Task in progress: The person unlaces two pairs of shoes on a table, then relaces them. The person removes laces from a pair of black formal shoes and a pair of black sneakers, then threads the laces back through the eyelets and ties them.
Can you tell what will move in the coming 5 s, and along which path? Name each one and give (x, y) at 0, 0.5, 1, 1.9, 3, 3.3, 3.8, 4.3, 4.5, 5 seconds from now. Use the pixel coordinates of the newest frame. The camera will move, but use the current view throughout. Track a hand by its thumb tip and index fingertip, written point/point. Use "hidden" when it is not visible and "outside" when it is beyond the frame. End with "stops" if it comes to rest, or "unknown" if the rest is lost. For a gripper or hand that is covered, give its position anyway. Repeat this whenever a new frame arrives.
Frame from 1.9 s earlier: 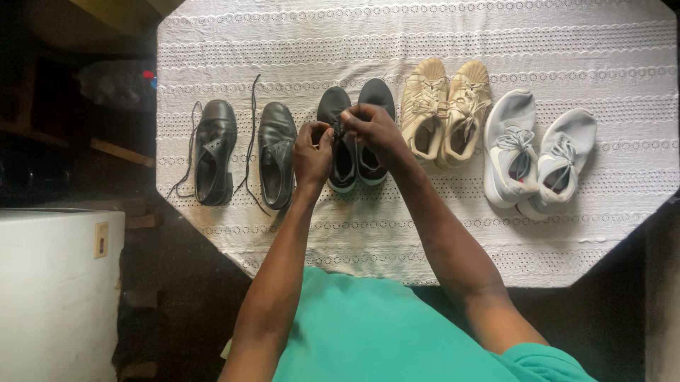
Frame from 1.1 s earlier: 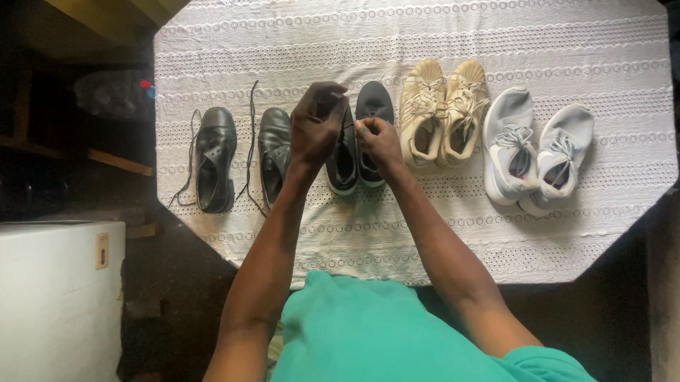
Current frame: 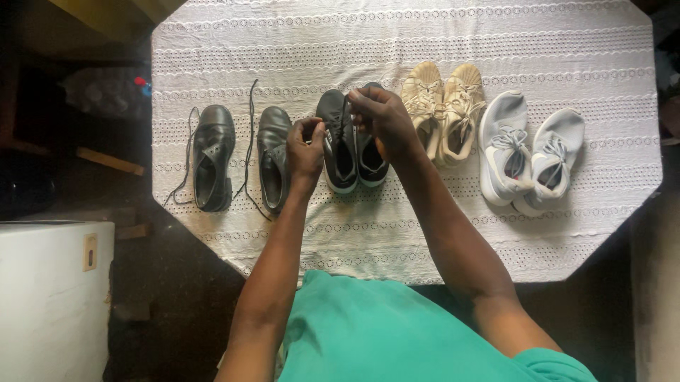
black sneaker shoelace: (341, 119) (343, 116) (347, 112) (339, 133) (342, 133) (339, 134) stops
left hand: (322, 124)/(320, 121) (322, 128)/(321, 125) (320, 95)/(311, 77) (336, 143)/(333, 143) (324, 146)/(325, 142) (338, 145)/(336, 141) (332, 147)/(332, 144) (324, 147)/(321, 148) (333, 150)/(332, 144) (335, 144)/(333, 143)
right hand: (352, 92)/(349, 98) (353, 85)/(346, 96) (387, 78)/(383, 64) (347, 139)/(345, 143) (365, 133)/(368, 130) (345, 142)/(344, 136) (345, 144)/(344, 141) (349, 142)/(353, 141) (343, 147)/(343, 141) (342, 144)/(349, 138)

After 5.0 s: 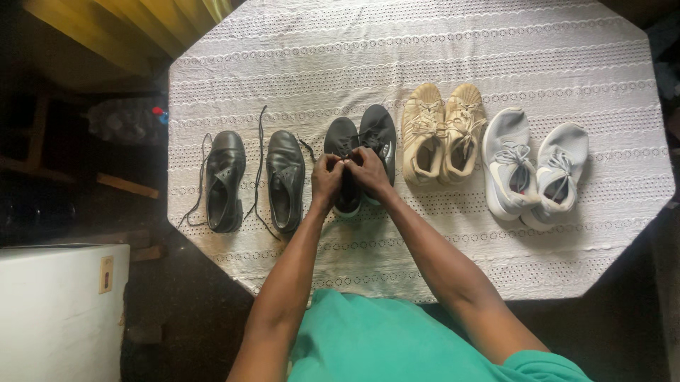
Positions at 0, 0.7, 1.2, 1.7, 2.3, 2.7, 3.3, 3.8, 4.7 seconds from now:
black sneaker shoelace: (340, 155) (348, 156) (346, 157) (341, 162) (342, 158) (337, 158) (338, 158) (338, 160) (318, 168)
left hand: (340, 161)/(338, 161) (337, 161)/(336, 158) (252, 147)/(237, 130) (341, 172)/(331, 159) (344, 162)/(342, 154) (338, 159)/(335, 157) (339, 159)/(340, 159) (347, 168)/(348, 161) (294, 153)/(282, 141)
right hand: (346, 162)/(354, 155) (361, 152)/(362, 143) (412, 117)/(418, 102) (348, 172)/(355, 156) (353, 165)/(357, 152) (344, 164)/(344, 157) (346, 156)/(345, 151) (341, 150)/(345, 149) (352, 164)/(353, 150)

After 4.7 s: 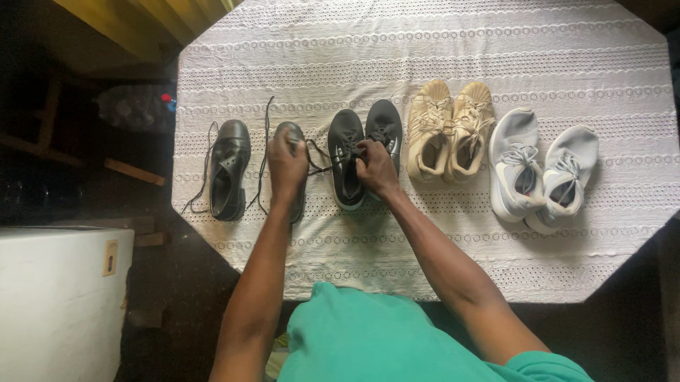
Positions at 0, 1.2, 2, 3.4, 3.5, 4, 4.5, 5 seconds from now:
black sneaker shoelace: (324, 162) (343, 149) stops
left hand: (300, 146)/(289, 134) (351, 148)/(354, 146) (350, 142)/(353, 137) (341, 160)/(340, 145) (346, 156)/(346, 146) (347, 148)/(344, 148) (347, 157)/(340, 151) (340, 152)/(338, 154)
right hand: (358, 159)/(360, 145) (353, 157)/(356, 156) (348, 159)/(350, 155) (362, 161)/(362, 153) (362, 161)/(361, 153) (352, 156)/(353, 146) (346, 147)/(351, 148) (347, 150)/(347, 145)

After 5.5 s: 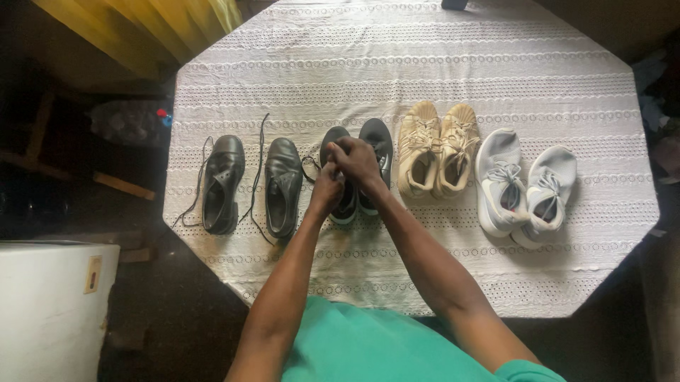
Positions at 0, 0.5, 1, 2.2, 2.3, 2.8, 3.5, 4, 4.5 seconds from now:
black sneaker shoelace: (329, 164) (327, 163) (324, 159) (331, 156) (334, 157) (335, 157) (347, 160) (344, 162) (338, 165)
left hand: (341, 171)/(347, 163) (314, 145)/(320, 142) (338, 175)/(331, 156) (339, 167)/(344, 159) (342, 169)/(344, 161) (347, 152)/(350, 147) (342, 173)/(342, 165) (346, 176)/(343, 155) (337, 163)/(334, 159)
right hand: (333, 147)/(334, 152) (336, 184)/(335, 171) (349, 164)/(347, 156) (348, 157)/(346, 163) (352, 146)/(345, 151) (340, 173)/(340, 162) (379, 148)/(381, 147) (354, 184)/(355, 169) (353, 174)/(357, 168)

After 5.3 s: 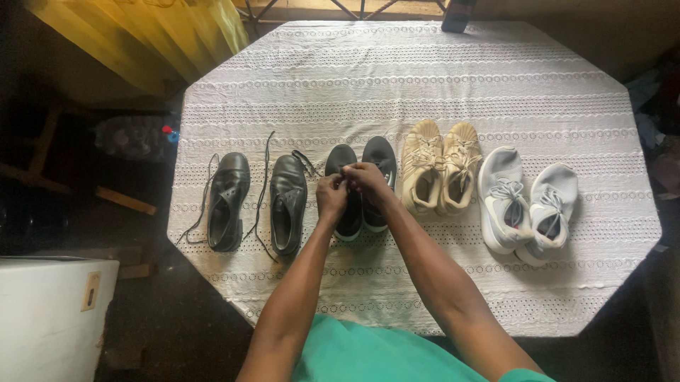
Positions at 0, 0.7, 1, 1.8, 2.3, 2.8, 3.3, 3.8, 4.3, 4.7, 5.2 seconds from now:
left hand: (346, 177)/(344, 176) (348, 178)/(349, 172) (333, 169)/(338, 165) (350, 187)/(352, 181) (344, 191)/(334, 170) (344, 177)/(341, 167) (351, 173)/(338, 182) (351, 171)/(351, 168) (345, 171)/(341, 168) (346, 169)/(349, 163) (344, 174)/(345, 170)
right hand: (344, 166)/(341, 171) (342, 161)/(344, 160) (348, 179)/(343, 165) (355, 154)/(348, 151) (351, 194)/(354, 170) (360, 187)/(359, 175) (351, 189)/(354, 174) (348, 177)/(344, 179) (349, 175)/(348, 170) (343, 179)/(344, 183) (353, 178)/(351, 171)

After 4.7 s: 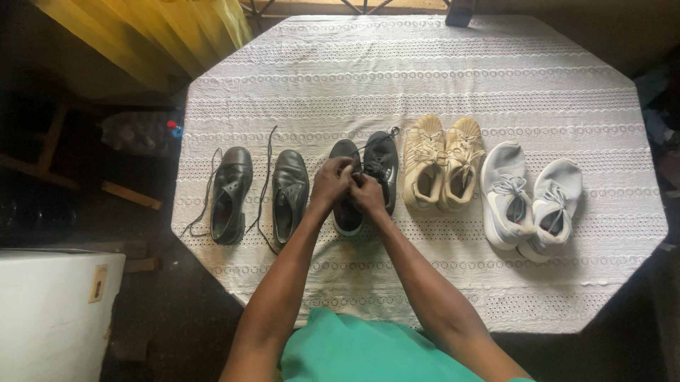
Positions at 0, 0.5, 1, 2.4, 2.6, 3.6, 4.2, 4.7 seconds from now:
left hand: (348, 168)/(351, 162) (345, 173)/(346, 169) (360, 204)/(356, 202) (342, 169)/(340, 167) (341, 170)/(340, 167) (339, 171)/(341, 162) (342, 167)/(344, 162) (317, 163)/(324, 161)
right hand: (345, 178)/(346, 182) (355, 177)/(353, 170) (387, 168)/(373, 173) (352, 173)/(355, 158) (345, 173)/(346, 167) (346, 171)/(348, 166) (349, 166)/(345, 155) (349, 161)/(344, 159)

